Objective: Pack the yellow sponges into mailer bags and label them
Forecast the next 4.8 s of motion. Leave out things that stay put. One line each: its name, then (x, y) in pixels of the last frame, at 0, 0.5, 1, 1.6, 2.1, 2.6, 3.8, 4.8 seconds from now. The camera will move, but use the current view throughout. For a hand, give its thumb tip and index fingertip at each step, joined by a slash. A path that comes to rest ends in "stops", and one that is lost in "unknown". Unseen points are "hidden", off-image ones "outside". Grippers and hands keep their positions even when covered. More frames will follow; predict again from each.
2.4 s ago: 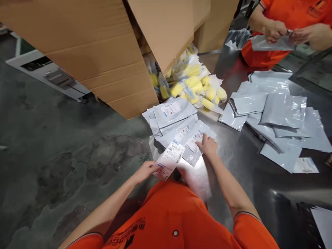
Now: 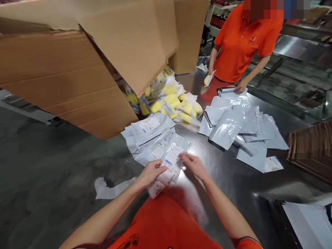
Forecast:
strip of shipping labels: (165, 173) (170, 181) (158, 182) (155, 193) (148, 178) (165, 159) (139, 200) (145, 168)
grey mailer bag: (226, 127) (211, 128) (177, 158) (177, 158) (177, 158) (177, 158) hidden hidden
grey mailer bag: hidden hidden (216, 115) (216, 115) (216, 115) (216, 113) (172, 157) (172, 157)
white shipping label: (173, 156) (166, 166) (159, 176) (185, 155) (174, 155) hidden hidden hidden
white shipping label: hidden hidden hidden hidden (148, 169) (168, 148) (136, 194) (170, 152)
left hand: (169, 167)/(166, 169) (171, 177)/(169, 178) (157, 179)/(155, 183) (150, 199)/(151, 199) (145, 187)/(147, 189) (166, 159)/(163, 165) (142, 198)/(148, 179) (144, 170)/(144, 175)
right hand: (188, 152)/(186, 154) (209, 131)/(210, 131) (172, 170)/(175, 173) (189, 148)/(192, 150) (174, 159)/(178, 146) (213, 115)/(210, 119) (147, 180)/(152, 182) (164, 157)/(168, 147)

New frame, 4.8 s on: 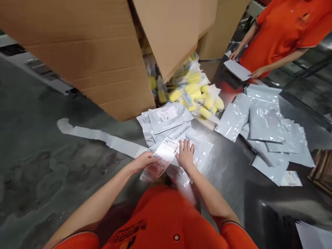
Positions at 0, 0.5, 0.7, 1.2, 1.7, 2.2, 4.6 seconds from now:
strip of shipping labels: (160, 159) (162, 157) (161, 156) (158, 173) (150, 194) (159, 182) (146, 163)
grey mailer bag: (232, 120) (224, 122) (220, 123) (190, 153) (190, 153) (190, 153) (194, 154)
white shipping label: (167, 149) (167, 150) (165, 148) (162, 164) (156, 187) (163, 177) hidden
left hand: (159, 161)/(158, 165) (164, 158)/(164, 163) (160, 158)/(160, 162) (151, 186)/(154, 185) (159, 180)/(159, 177) (164, 176)/(162, 176) (144, 168)/(147, 167)

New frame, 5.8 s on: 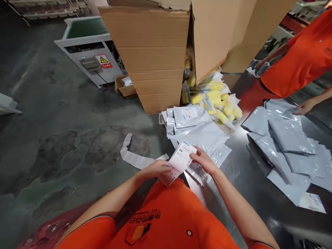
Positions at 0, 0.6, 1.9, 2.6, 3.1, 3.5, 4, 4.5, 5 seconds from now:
strip of shipping labels: (176, 164) (182, 160) (191, 152) (192, 149) (184, 154) (182, 159) (167, 145) (182, 141) (193, 138)
grey mailer bag: (288, 133) (288, 133) (288, 133) (282, 133) (198, 138) stops
white shipping label: (183, 156) (185, 157) (204, 137) (204, 137) hidden hidden hidden hidden hidden
white shipping label: hidden hidden (196, 150) (193, 149) (185, 152) (183, 156) (197, 135) (199, 135) (201, 135)
white shipping label: hidden hidden hidden hidden hidden hidden (173, 139) (189, 135) (196, 137)
left hand: (173, 171)/(174, 172) (188, 153)/(180, 153) (199, 147)/(198, 137) (197, 145)/(190, 147) (185, 149)/(181, 151) (188, 153)/(182, 156) (162, 144)/(163, 145) (180, 137)/(177, 140) (200, 131)/(194, 131)
right hand: (191, 156)/(189, 152) (190, 155)/(191, 158) unknown

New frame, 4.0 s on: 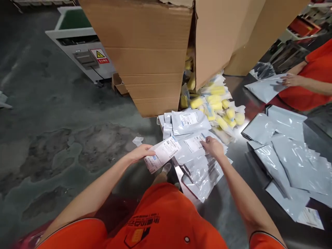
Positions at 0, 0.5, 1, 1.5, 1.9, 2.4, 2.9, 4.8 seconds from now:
strip of shipping labels: (162, 154) (178, 151) (190, 152) (186, 152) (181, 159) (174, 176) hidden (188, 156)
grey mailer bag: (259, 129) (259, 129) (259, 129) (235, 132) (211, 136) (198, 147) stops
white shipping label: (169, 148) (186, 144) (193, 150) (185, 151) (180, 159) (175, 172) (206, 139) (209, 145)
left hand: (156, 154)/(157, 154) (176, 148)/(173, 151) (198, 144)/(191, 143) (191, 145)/(183, 148) (185, 154)/(179, 155) (177, 169)/(172, 171) unknown
right hand: (203, 141)/(206, 140) (190, 144)/(191, 137) (205, 140)/(201, 141) unknown

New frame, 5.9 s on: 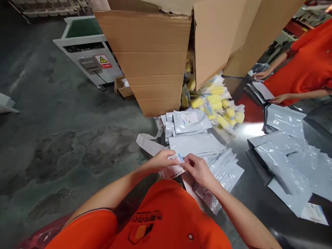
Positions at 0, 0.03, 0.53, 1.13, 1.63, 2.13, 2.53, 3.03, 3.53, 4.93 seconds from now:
strip of shipping labels: (173, 167) (173, 166) (156, 142) (177, 153) (193, 164) (188, 150) (177, 158) (168, 167) (155, 147) (183, 156)
grey mailer bag: hidden hidden hidden hidden (328, 176) (285, 165) (200, 143) (196, 143) stops
white shipping label: (176, 164) (176, 164) (192, 143) hidden hidden (203, 142) hidden hidden hidden hidden
white shipping label: hidden hidden (160, 136) (183, 147) (197, 161) (191, 149) (180, 158) (171, 165) (203, 135) (200, 139)
white shipping label: hidden hidden hidden hidden hidden hidden hidden hidden (160, 137) (185, 152)
left hand: (179, 162)/(173, 163) (179, 162)/(173, 163) (152, 144)/(151, 146) (173, 155)/(172, 159) (200, 156)/(195, 152) (194, 144)/(185, 146) (183, 152)/(177, 155) (174, 160)/(165, 164) (154, 148)/(154, 149) (190, 149)/(187, 150)
right hand: (182, 164)/(185, 167) (182, 163)/(185, 166) (200, 140)/(205, 143) (200, 137)/(194, 134) (207, 154)/(203, 154) (271, 161)/(269, 157) (206, 149)/(197, 145) (177, 162)/(179, 166) (207, 131)/(211, 135) (237, 145)/(237, 139)

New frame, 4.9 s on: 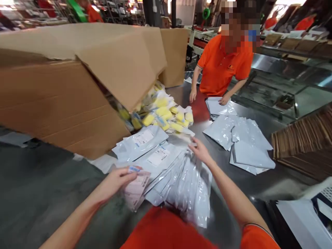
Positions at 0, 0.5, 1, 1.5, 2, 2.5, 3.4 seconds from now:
strip of shipping labels: (136, 187) (142, 185) (121, 196) (105, 202) (113, 190) (110, 194) (105, 182)
grey mailer bag: (253, 154) (235, 144) (153, 155) stops
white shipping label: (137, 181) (143, 184) (122, 192) (109, 195) (115, 184) (116, 184) (161, 147)
left hand: (140, 175)/(141, 176) (144, 177)/(139, 183) (118, 190)/(120, 192) (114, 186)/(116, 188) (116, 175)/(111, 183) (111, 190)/(116, 167) (95, 195)/(106, 191)
right hand: (188, 145)/(189, 139) (224, 151)/(221, 144) (126, 180)/(124, 177) (119, 184)/(120, 181) (120, 177)/(122, 177) (124, 174)/(125, 179) (163, 154)/(173, 140)

